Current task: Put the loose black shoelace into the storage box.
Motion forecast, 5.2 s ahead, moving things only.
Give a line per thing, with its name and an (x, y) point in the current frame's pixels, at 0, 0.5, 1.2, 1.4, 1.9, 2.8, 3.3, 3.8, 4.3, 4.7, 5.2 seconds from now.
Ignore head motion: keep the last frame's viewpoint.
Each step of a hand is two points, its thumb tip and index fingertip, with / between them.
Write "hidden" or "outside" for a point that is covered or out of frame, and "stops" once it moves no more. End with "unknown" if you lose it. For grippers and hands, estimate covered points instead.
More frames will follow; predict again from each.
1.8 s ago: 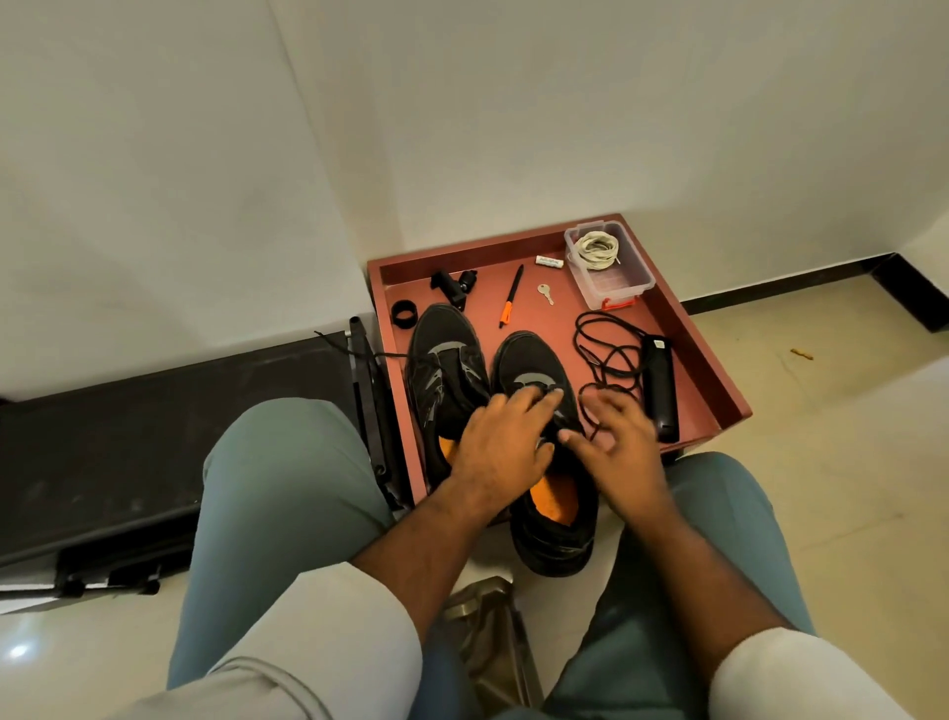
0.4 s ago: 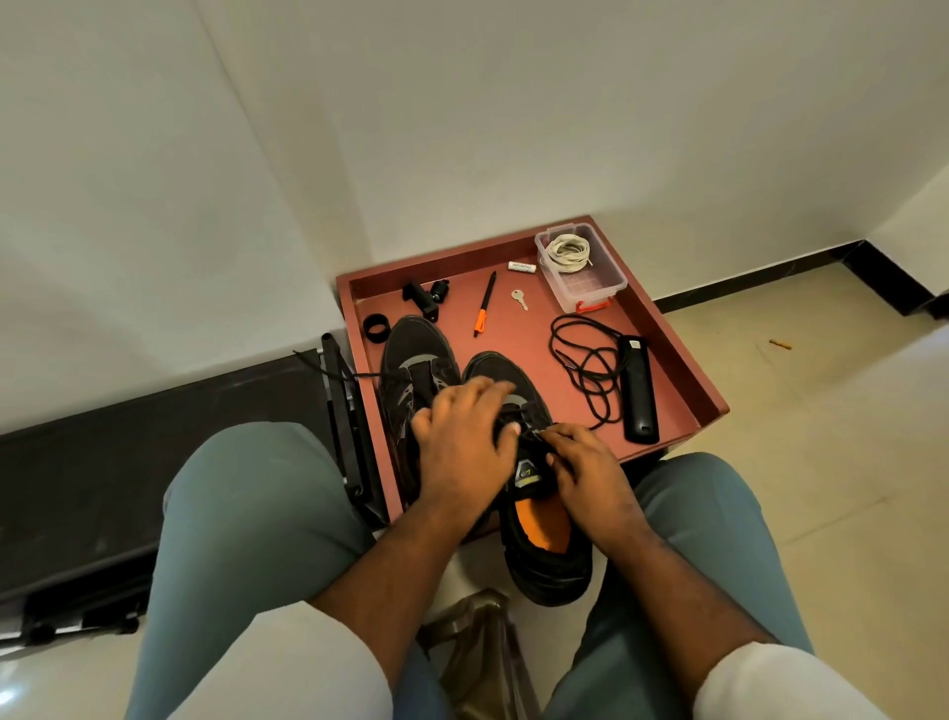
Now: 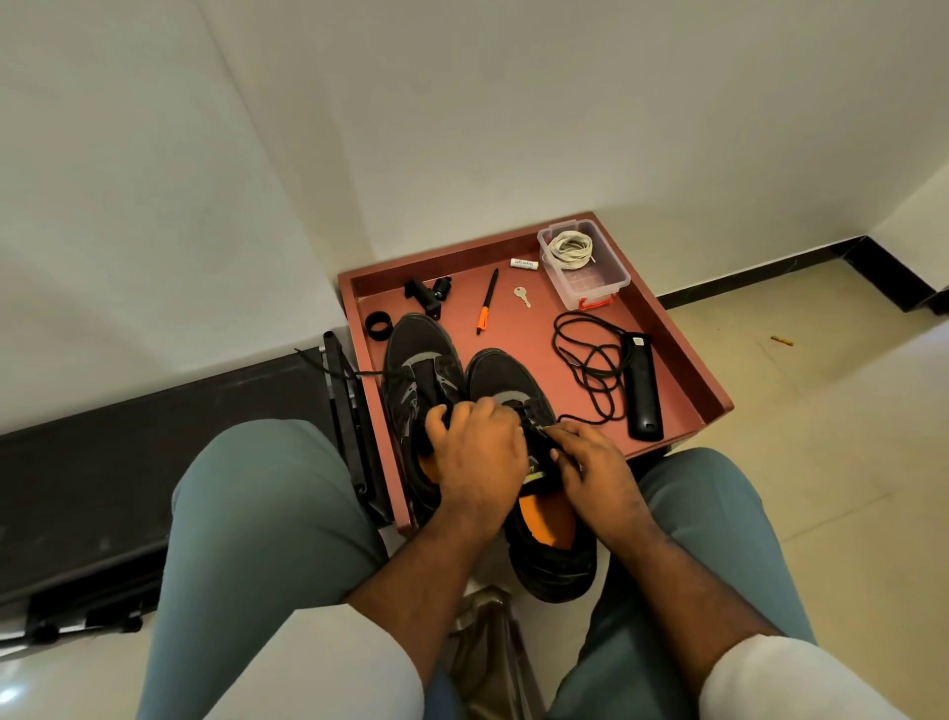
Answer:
black shoelace: (529, 426) (434, 390) (445, 400) (471, 409) (515, 411) (513, 419) (533, 417) (564, 420) (541, 416) (542, 421) (558, 431)
left hand: (517, 418)/(518, 418) (540, 447)/(537, 405) (337, 371)/(337, 359) (406, 373)/(404, 362) (502, 434)/(515, 415) (524, 447)/(501, 457) (503, 447)/(497, 451) (505, 445)/(492, 429) (505, 447)/(494, 430) (507, 445)/(497, 424) (506, 444)/(502, 407)
right hand: (555, 452)/(541, 428) (552, 453)/(538, 427) (540, 449)/(530, 422) (555, 447)/(546, 412) (552, 450)/(542, 398) (522, 445)/(512, 415) (556, 413)/(568, 398) (639, 406)/(641, 395) (556, 407)/(551, 403) (562, 412)/(583, 363) (567, 398)/(569, 386)

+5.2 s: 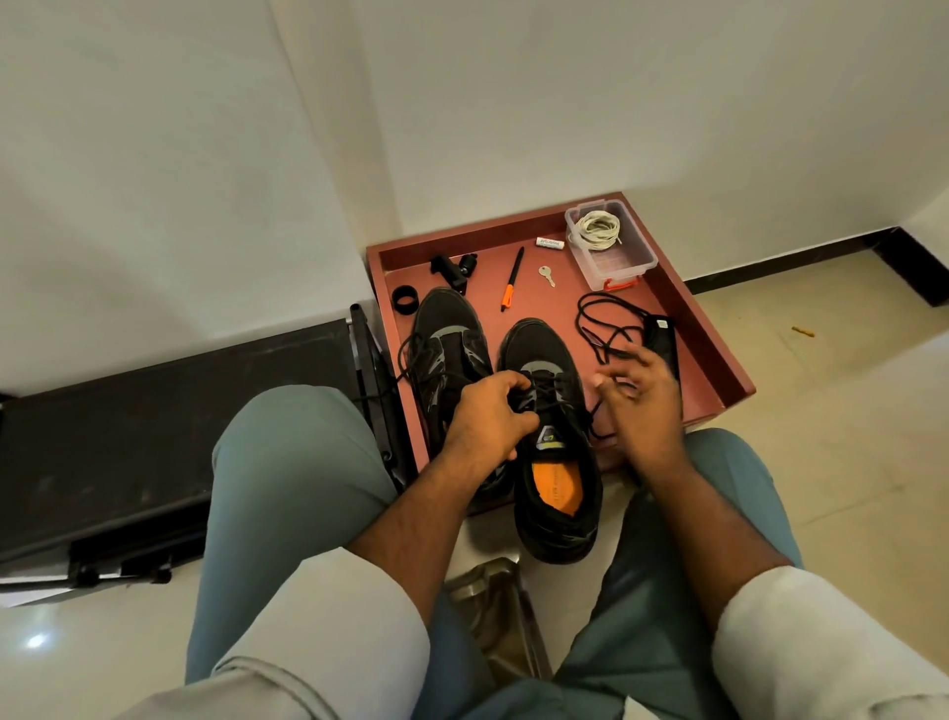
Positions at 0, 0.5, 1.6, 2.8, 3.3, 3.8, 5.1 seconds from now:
black shoelace: (581, 407) (593, 416) (551, 404) (530, 394) (504, 396) (490, 386) (545, 387)
left hand: (531, 416)/(527, 381) (534, 416)/(533, 379) (540, 398)/(536, 402) (503, 364)/(496, 329) (443, 345)/(456, 336) (538, 393)/(552, 365) (519, 420)/(512, 408)
right hand: (592, 375)/(595, 363) (630, 359)/(650, 339) (574, 431)/(561, 398) (569, 429)/(561, 394) (569, 426)/(560, 393) (567, 430)/(560, 395) (559, 385)/(559, 394)

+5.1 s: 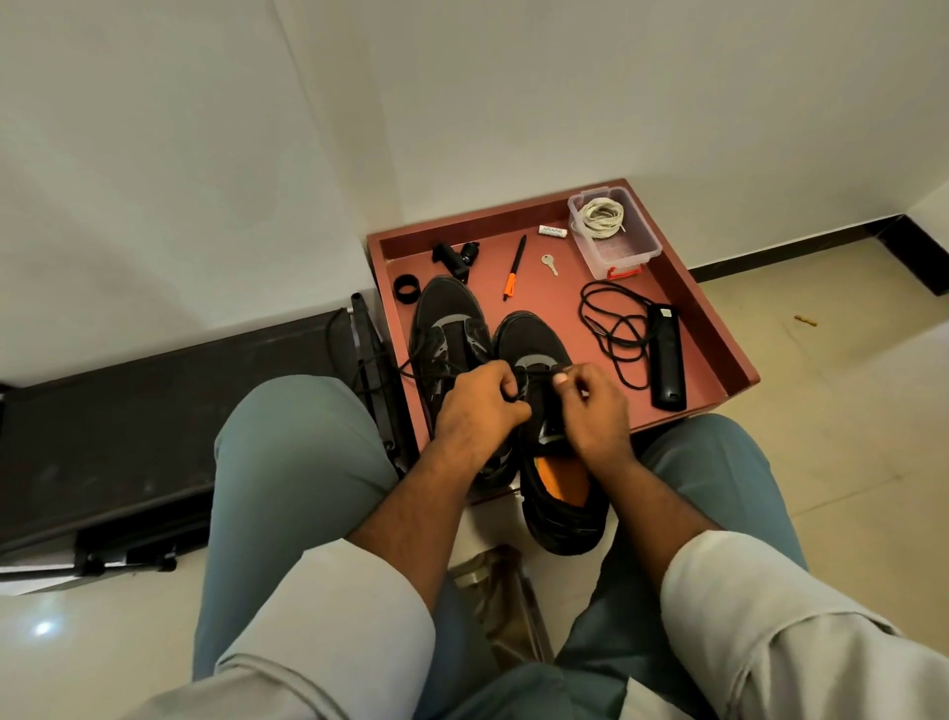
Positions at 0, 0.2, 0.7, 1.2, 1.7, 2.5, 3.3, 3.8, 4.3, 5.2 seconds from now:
black sneaker with orange insole: (549, 432) (549, 433) (548, 433) (548, 433) (546, 434) (557, 437) (559, 446) (559, 441) (567, 438) (564, 416)
black shoelace: (549, 376) (569, 383) (579, 382) (575, 375) (536, 391) (557, 387) (562, 393) (564, 388) (567, 387) (544, 363)
left hand: (523, 409)/(516, 397) (525, 406)/(521, 382) (527, 405)/(519, 382) (523, 408)/(515, 382) (525, 407)/(516, 381) (546, 408)/(545, 380) (542, 379)/(547, 376) (553, 374)/(562, 386) (551, 383)/(560, 376) (526, 374)/(513, 336)
right hand: (563, 374)/(562, 383) (607, 365)/(602, 365) (637, 368)/(638, 359) (606, 364)/(601, 361) (544, 392)/(546, 386) (575, 410)/(570, 386) (571, 411)/(565, 405) (581, 409)/(571, 402) (588, 408)/(581, 390) (596, 396)/(593, 375)

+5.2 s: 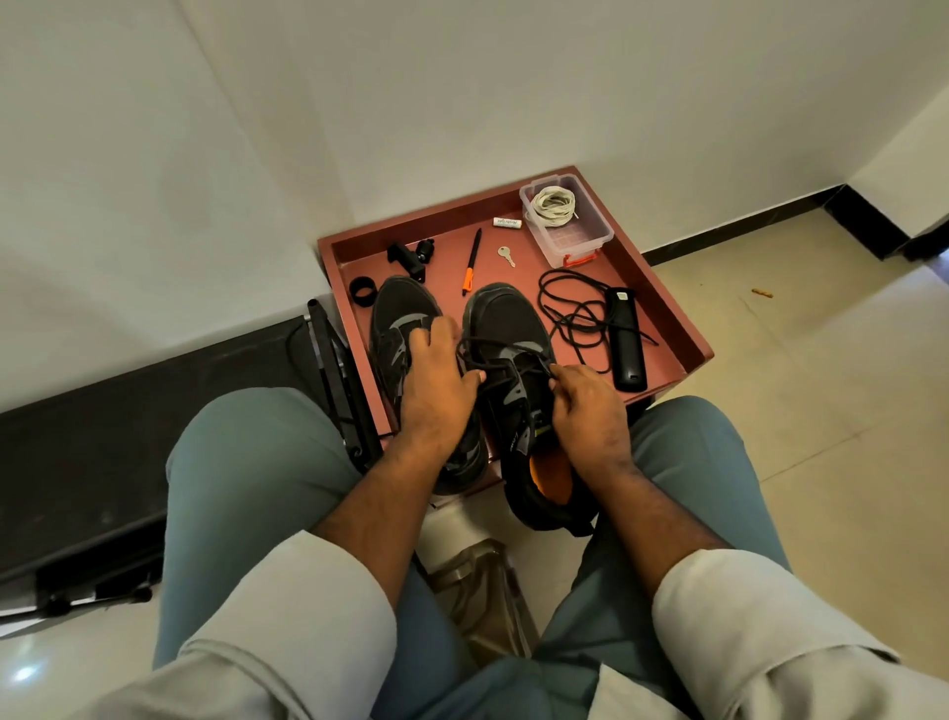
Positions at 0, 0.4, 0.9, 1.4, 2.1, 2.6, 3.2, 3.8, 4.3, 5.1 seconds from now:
black shoelace: (501, 356) (504, 360) (479, 333) (507, 360) (512, 361) (508, 361) (469, 349) (488, 352) (462, 349) (492, 350)
left hand: (484, 368)/(468, 332) (506, 357)/(498, 375) (416, 301)/(422, 311) (501, 374)/(501, 363) (496, 369)/(488, 370) (492, 369)/(485, 372) (407, 320)/(406, 296) (462, 349)/(470, 348) (404, 325)/(391, 300) (464, 350)/(466, 360)

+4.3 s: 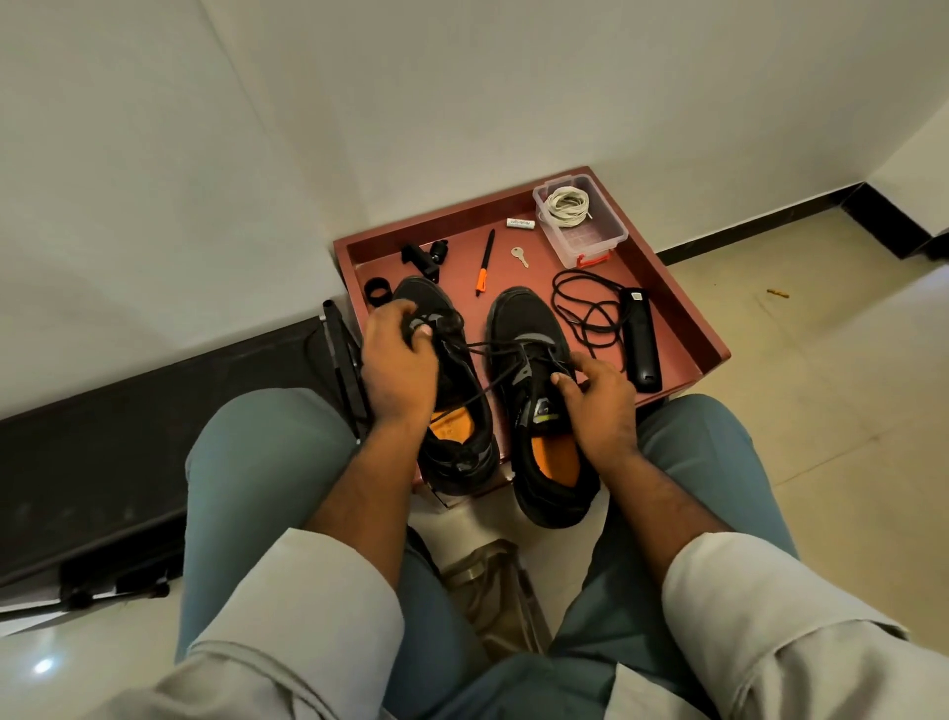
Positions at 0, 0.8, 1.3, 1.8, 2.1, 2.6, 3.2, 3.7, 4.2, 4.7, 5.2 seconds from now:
black shoelace: (477, 349) (507, 350) (413, 328) (529, 350) (604, 319) (518, 342) (627, 301) (590, 324) (623, 319) (595, 313) (571, 346)
left hand: (420, 325)/(407, 300) (479, 350)/(480, 360) (369, 296)/(321, 286) (546, 385)/(528, 368) (542, 387)/(522, 364) (541, 385)/(523, 365) (542, 385)/(522, 368) (543, 384)/(523, 365) (546, 385)/(521, 368) (542, 364)/(527, 320) (562, 394)/(566, 397)
right hand: (561, 374)/(562, 355) (554, 379)/(555, 351) (530, 373)/(535, 363) (536, 341)/(534, 346) (695, 277)/(693, 265) (539, 346)/(526, 335) (706, 270)/(702, 271) (538, 346)/(530, 342) (653, 305)/(650, 311) (586, 312)/(575, 302) (599, 321)/(596, 305)

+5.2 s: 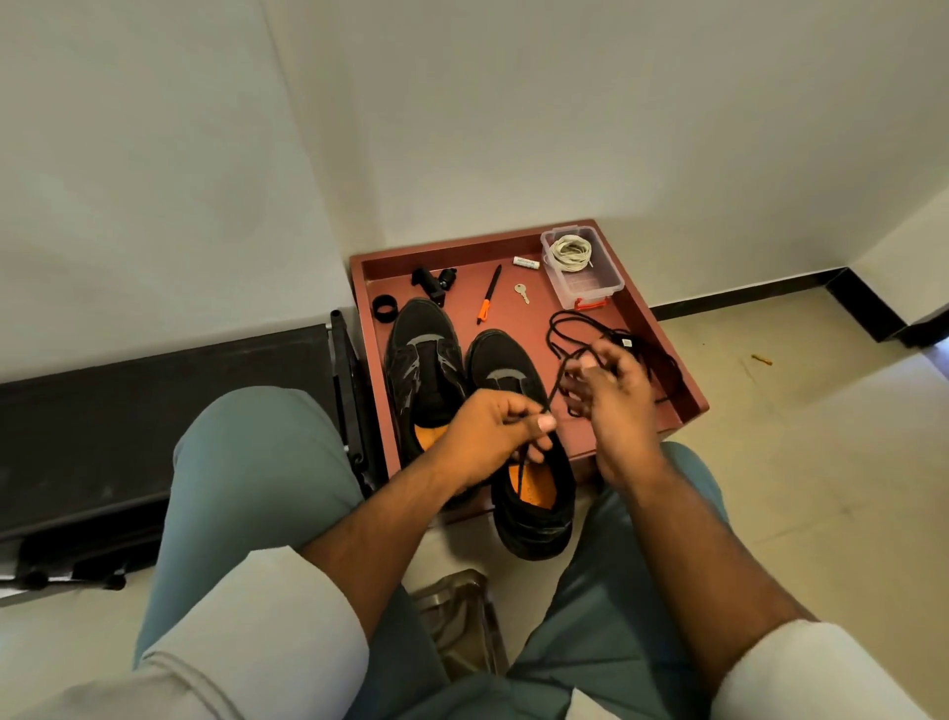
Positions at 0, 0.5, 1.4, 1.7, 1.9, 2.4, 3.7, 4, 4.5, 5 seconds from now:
black sneaker with orange insole: (522, 444) (518, 440) (496, 424) stops
black shoelace: (560, 379) (609, 407) (532, 442) (514, 452) (482, 441) (492, 447) (481, 450) (439, 502) (457, 467) (491, 346)
left hand: (547, 421)/(551, 425) (546, 545)/(542, 505) (497, 398)/(515, 396) (510, 419)/(503, 438) (450, 373)/(448, 392) (487, 464)/(489, 466) (437, 411)/(433, 422) (463, 416)/(452, 432) (419, 397)/(406, 428) (433, 407)/(439, 432)
right hand: (589, 358)/(587, 344) (615, 391)/(597, 401) (516, 454)/(501, 462) (520, 466)/(495, 468) (505, 496)/(479, 486) (493, 442)/(478, 418) (498, 458)/(529, 486) (431, 545)/(407, 540) (494, 464)/(509, 491) (502, 343)/(472, 301)

